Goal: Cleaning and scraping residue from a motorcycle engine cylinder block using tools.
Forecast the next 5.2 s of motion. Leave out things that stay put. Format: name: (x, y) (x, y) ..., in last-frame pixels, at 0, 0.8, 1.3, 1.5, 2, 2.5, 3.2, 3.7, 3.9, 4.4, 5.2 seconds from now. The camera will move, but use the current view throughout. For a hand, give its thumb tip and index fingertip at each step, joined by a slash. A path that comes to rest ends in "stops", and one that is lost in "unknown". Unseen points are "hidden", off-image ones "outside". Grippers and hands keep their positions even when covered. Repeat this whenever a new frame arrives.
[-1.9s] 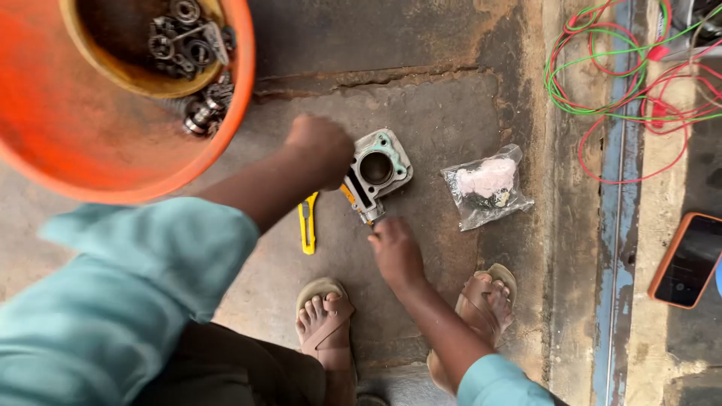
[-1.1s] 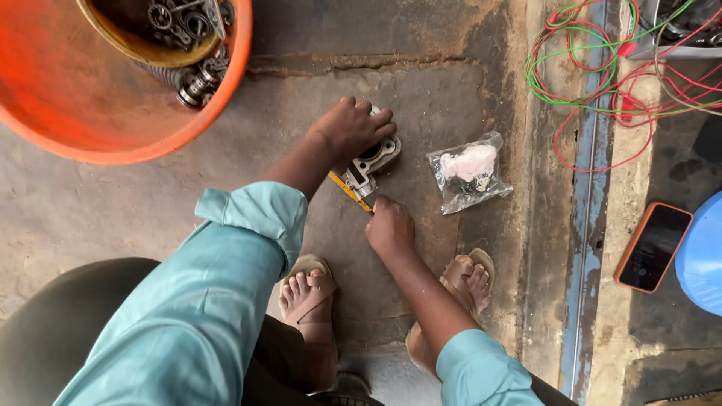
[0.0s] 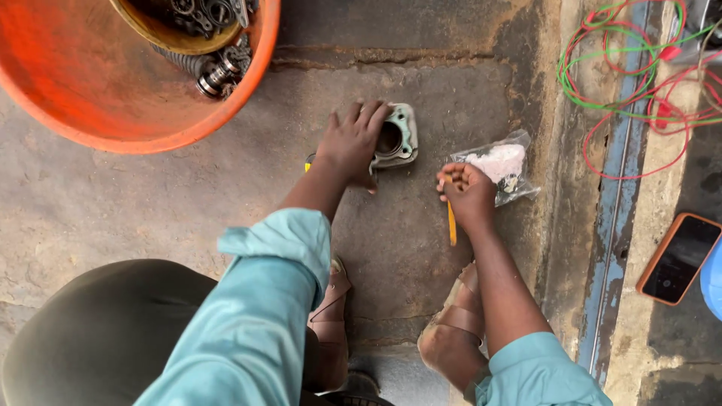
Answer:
metal engine cylinder block: (388, 136) (404, 128) (407, 123) (410, 124) (407, 134) (404, 128) (418, 122) stops
orange hacksaw blade: (451, 220) hidden hidden hidden (477, 150) (500, 116) (478, 144) stops
left hand: (377, 195)/(384, 101) (401, 146)/(439, 103) (400, 136)/(415, 92) (404, 131)/(418, 92) (396, 137)/(419, 103) (431, 172)/(363, 98) (401, 182)/(399, 102) (407, 183)/(395, 103) (409, 183)/(395, 105) (404, 187)/(398, 100) (407, 185)/(404, 98)
right hand: (441, 180)/(446, 170) (439, 158)/(446, 141) (429, 149)/(431, 131) (429, 153)/(431, 136) (478, 142)/(478, 126) (445, 134)/(442, 130) (433, 147)/(442, 145) (433, 144)/(442, 143) (430, 147)/(438, 146) (435, 149)/(444, 146) (436, 148)/(445, 147)

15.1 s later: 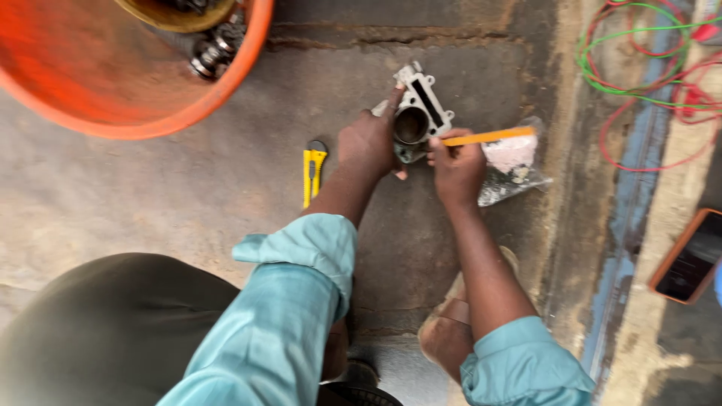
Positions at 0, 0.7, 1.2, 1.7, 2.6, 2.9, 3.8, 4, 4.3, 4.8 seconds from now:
metal engine cylinder block: (415, 114) (410, 114) (410, 113) (411, 113) (408, 113) (410, 121) (404, 149) (395, 147) (395, 144) (394, 150)
orange hacksaw blade: (481, 138) (486, 136) (483, 129) (481, 129) (483, 125) (510, 141) (472, 171) (454, 177) (435, 208) (432, 212)
left hand: (397, 176)/(397, 81) (397, 181)/(395, 86) (397, 180)/(394, 85) (396, 179)/(394, 84) (396, 177)/(393, 82) (396, 182)/(397, 84) (412, 186)/(384, 105) (405, 107)/(382, 103) (408, 107)/(391, 110) (402, 118)/(399, 109)
right hand: (433, 140)/(440, 139) (435, 133)/(443, 133) (433, 132)/(442, 130) (435, 132)/(444, 131) (445, 129)/(454, 129) (464, 128)/(473, 129) (436, 152)/(442, 142) (426, 158)/(432, 150) (420, 168)/(423, 159) (425, 170)/(423, 160)

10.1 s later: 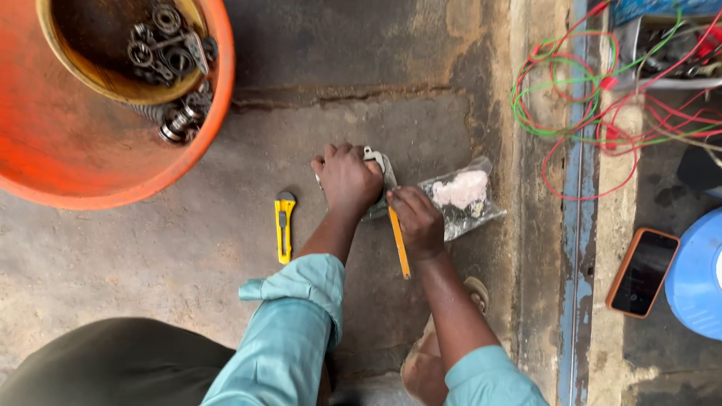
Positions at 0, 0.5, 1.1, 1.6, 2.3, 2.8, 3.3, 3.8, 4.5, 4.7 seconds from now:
metal engine cylinder block: (365, 180) (365, 183) (365, 183) (368, 181) (369, 181) (371, 175) (374, 174) (374, 174) (384, 172) (388, 183)
orange hacksaw blade: (398, 238) (412, 193) (423, 171) (423, 171) (424, 186) (445, 180) stops
yellow utility knife: (284, 227) (284, 227) (284, 227) (284, 227) (284, 227) (284, 227) (280, 203) (345, 180) (500, 166) (474, 229)
left hand: (367, 166)/(361, 154) (368, 165)/(360, 154) (367, 165)/(362, 152) (368, 166)/(364, 152) (367, 165)/(362, 152) (383, 156)/(370, 139) (375, 93)/(354, 56) (334, 138)/(337, 120) (405, 226)/(400, 133) (378, 191)/(402, 148)
right hand: (392, 199)/(390, 193) (399, 188)/(401, 179) (517, 166)/(433, 186) (436, 166)/(430, 151) (443, 188)/(436, 176) (337, 253)/(339, 246) (293, 223)/(291, 210) (353, 173)/(345, 197) (487, 128)/(477, 141) (439, 191)/(434, 178)

